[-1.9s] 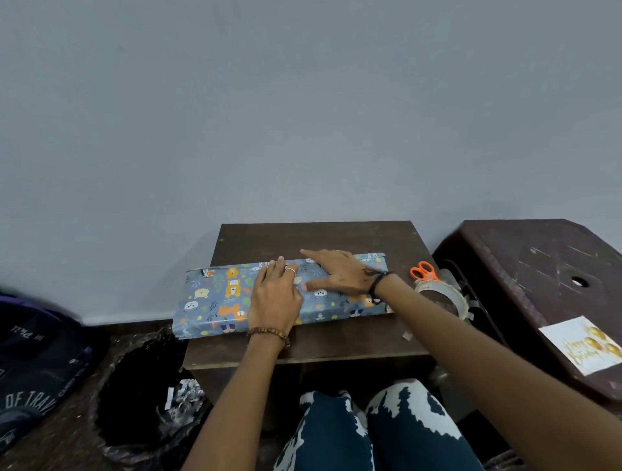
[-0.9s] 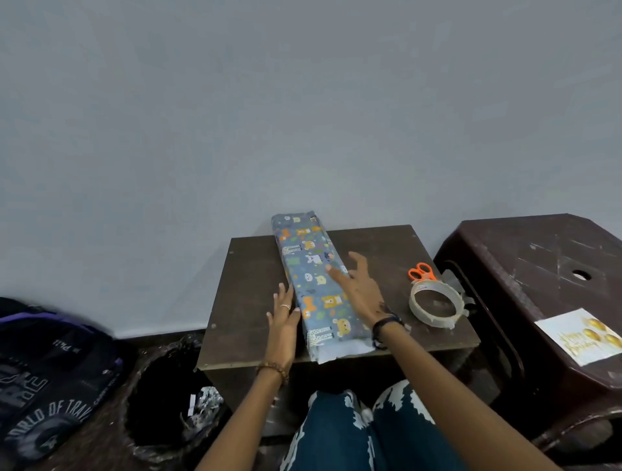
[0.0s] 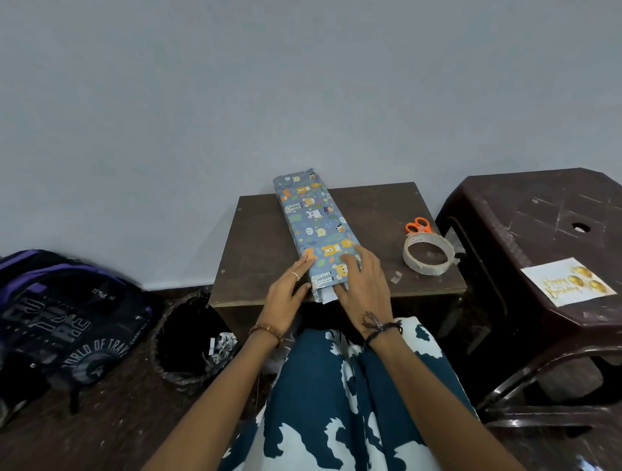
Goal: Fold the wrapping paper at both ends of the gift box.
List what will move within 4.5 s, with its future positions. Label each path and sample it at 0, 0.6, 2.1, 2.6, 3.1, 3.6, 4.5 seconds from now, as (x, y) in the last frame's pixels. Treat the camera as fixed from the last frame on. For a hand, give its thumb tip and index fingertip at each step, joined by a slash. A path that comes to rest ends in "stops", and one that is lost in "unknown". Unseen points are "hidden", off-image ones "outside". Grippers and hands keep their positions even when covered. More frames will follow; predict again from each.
left hand: (305, 286)/(312, 255) (301, 282)/(308, 263) (300, 284)/(307, 264) (302, 285)/(306, 263) (303, 281)/(304, 264) (301, 277)/(307, 275) (300, 278)/(306, 276)
right hand: (338, 289)/(345, 264) (338, 278)/(332, 258) (365, 275)/(351, 255) (356, 274)/(352, 254) (346, 272)/(353, 257) (354, 269)/(353, 262) (351, 269)/(355, 257)

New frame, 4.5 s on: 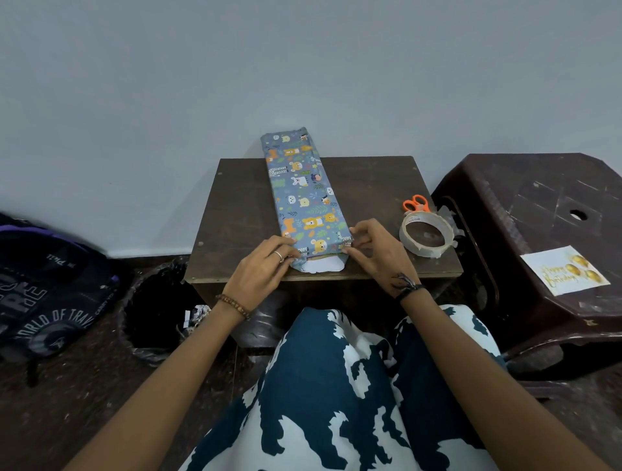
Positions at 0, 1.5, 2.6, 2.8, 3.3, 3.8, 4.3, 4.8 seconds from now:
left hand: (291, 256)/(296, 253) (286, 256)/(294, 247) (301, 259)/(287, 242) (289, 264)/(285, 242) (280, 267)/(270, 240) (279, 261)/(276, 246) (283, 264)/(283, 250) (276, 254)/(279, 242)
right hand: (346, 248)/(351, 235) (355, 243)/(346, 232) (331, 253)/(340, 237) (339, 254)/(341, 234) (344, 261)/(345, 231) (342, 255)/(342, 237) (361, 253)/(347, 238) (343, 246)/(337, 239)

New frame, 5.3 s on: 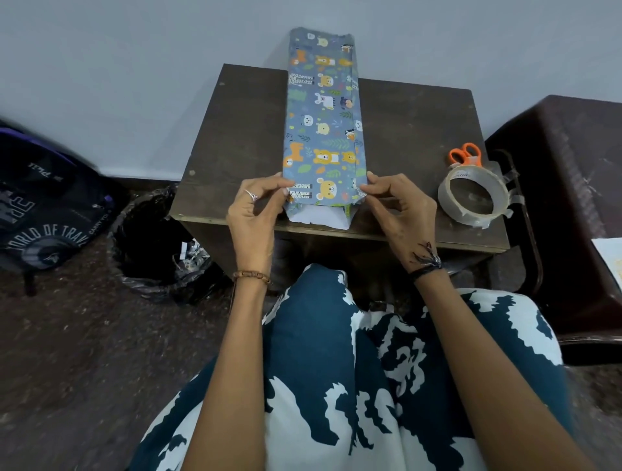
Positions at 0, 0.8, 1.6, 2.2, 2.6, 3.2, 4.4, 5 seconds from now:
left hand: (284, 190)/(291, 181) (291, 192)/(291, 182) (293, 196)/(276, 184) (288, 191)/(283, 178) (293, 192)/(292, 164) (294, 190)/(298, 168) (282, 195)/(292, 196) (299, 224)/(293, 198)
right hand: (366, 194)/(364, 187) (359, 189)/(360, 184) (361, 195)/(369, 181) (363, 193)/(362, 185) (363, 194)/(361, 181) (309, 189)/(354, 181) (363, 196)/(355, 197) (349, 218)/(351, 206)

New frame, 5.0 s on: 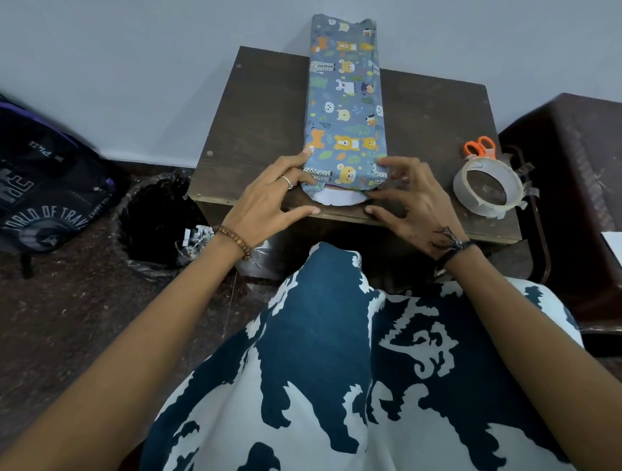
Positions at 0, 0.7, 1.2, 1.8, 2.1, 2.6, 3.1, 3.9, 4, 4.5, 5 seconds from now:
left hand: (318, 209)/(312, 182) (316, 183)/(311, 186) (322, 183)/(316, 181) (329, 181)/(321, 160) (331, 190)/(334, 175) (332, 183)/(334, 170) (347, 184)/(331, 141) (363, 181)/(366, 135) (351, 186)/(361, 140) (319, 178)/(326, 146) (357, 194)/(369, 149)
right hand: (368, 204)/(369, 193) (366, 191)/(372, 194) (370, 185)/(373, 188) (370, 180)/(379, 186) (371, 181)/(381, 187) (369, 178)/(387, 186) (369, 184)/(398, 154) (374, 182)/(381, 159) (372, 184)/(380, 161) (373, 182)/(383, 161) (371, 185)/(400, 136)

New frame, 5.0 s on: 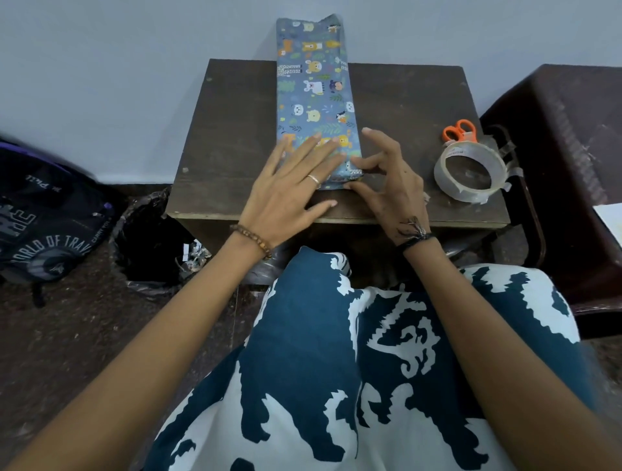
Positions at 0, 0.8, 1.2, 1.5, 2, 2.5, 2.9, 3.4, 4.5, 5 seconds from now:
left hand: (333, 194)/(339, 147) (342, 179)/(341, 141) (340, 177)/(335, 177) (340, 175)/(335, 174) (339, 172)/(337, 172) (336, 171)/(330, 144) (340, 171)/(336, 142) (342, 172)/(339, 143) (341, 173)/(340, 142) (339, 170)/(333, 143)
right hand: (347, 184)/(367, 131) (354, 177)/(370, 128) (356, 175)/(373, 128) (354, 176)/(371, 130) (351, 180)/(368, 129) (353, 180)/(364, 131) (379, 175)/(374, 141) (464, 190)/(474, 178) (429, 197)/(432, 203) (352, 189)/(355, 188)

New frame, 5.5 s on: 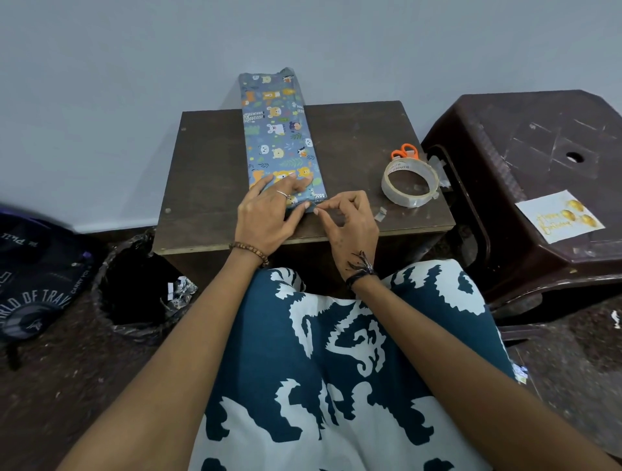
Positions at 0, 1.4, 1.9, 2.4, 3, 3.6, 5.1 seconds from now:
gift box in blue cartoon wrapping paper: (278, 141) (282, 139) (282, 140) (282, 139) (282, 140) (281, 140) (254, 172)
left hand: (303, 200)/(293, 177) (303, 198)/(293, 180) (302, 198)/(294, 179) (306, 194)/(300, 177) (307, 193)/(302, 171) (303, 192)/(304, 175) (314, 214)/(343, 197)
right hand: (318, 208)/(322, 209) (316, 205)/(314, 208) (314, 203)/(310, 208) (314, 201)/(312, 206) (314, 201)/(329, 200) (324, 197)/(324, 199) (355, 226)/(368, 206)

